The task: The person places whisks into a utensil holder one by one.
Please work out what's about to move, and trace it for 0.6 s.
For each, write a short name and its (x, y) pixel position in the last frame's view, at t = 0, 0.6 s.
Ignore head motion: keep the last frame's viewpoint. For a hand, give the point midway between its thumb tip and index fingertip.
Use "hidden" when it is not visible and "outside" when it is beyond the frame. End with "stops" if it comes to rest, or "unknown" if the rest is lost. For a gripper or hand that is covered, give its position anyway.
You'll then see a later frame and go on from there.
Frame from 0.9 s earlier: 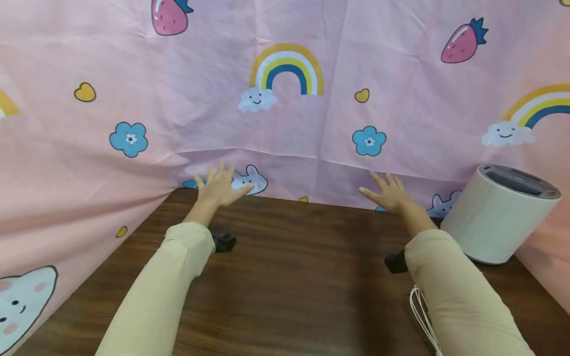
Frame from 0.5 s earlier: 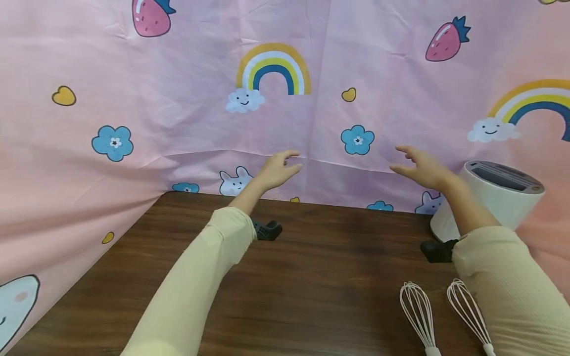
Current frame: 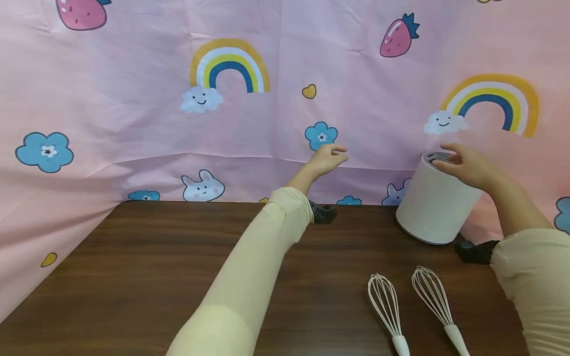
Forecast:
left hand: (339, 152) (394, 149)
right hand: (426, 154) (470, 170)

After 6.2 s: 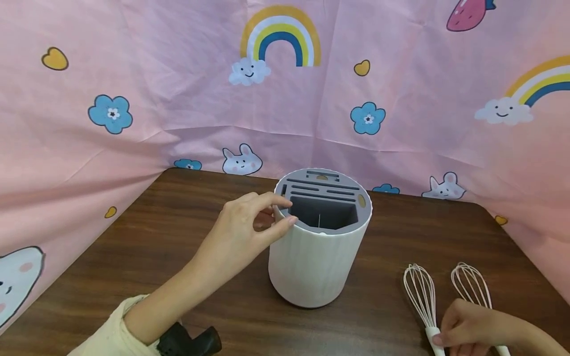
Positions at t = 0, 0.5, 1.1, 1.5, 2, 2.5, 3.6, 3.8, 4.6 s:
white whisk: (432, 323) (430, 319) (409, 250) (388, 209) (320, 174) (286, 175) (297, 201) (297, 203) (316, 224)

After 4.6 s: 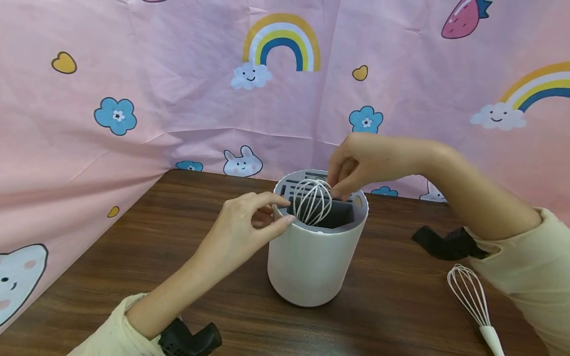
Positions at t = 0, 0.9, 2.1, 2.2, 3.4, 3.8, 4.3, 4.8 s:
white whisk: (485, 324) (485, 324) (487, 322) (487, 322) (442, 266) (418, 231) (382, 191) (352, 162)
right hand: (324, 196) (432, 249) (490, 339) (488, 339) (433, 283) (408, 250) (372, 211) (341, 182)

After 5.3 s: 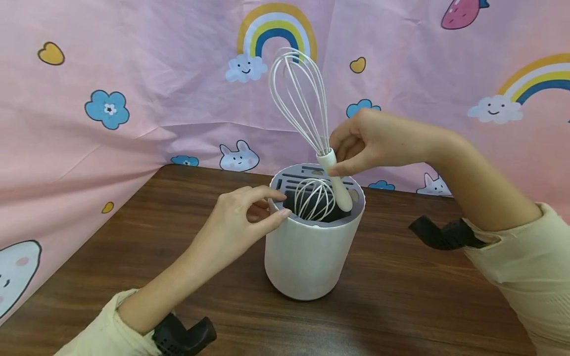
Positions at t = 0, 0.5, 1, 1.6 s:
white whisk: (325, 152) (335, 174) (338, 182) hidden
right hand: (322, 174) (328, 188) (331, 197) unknown

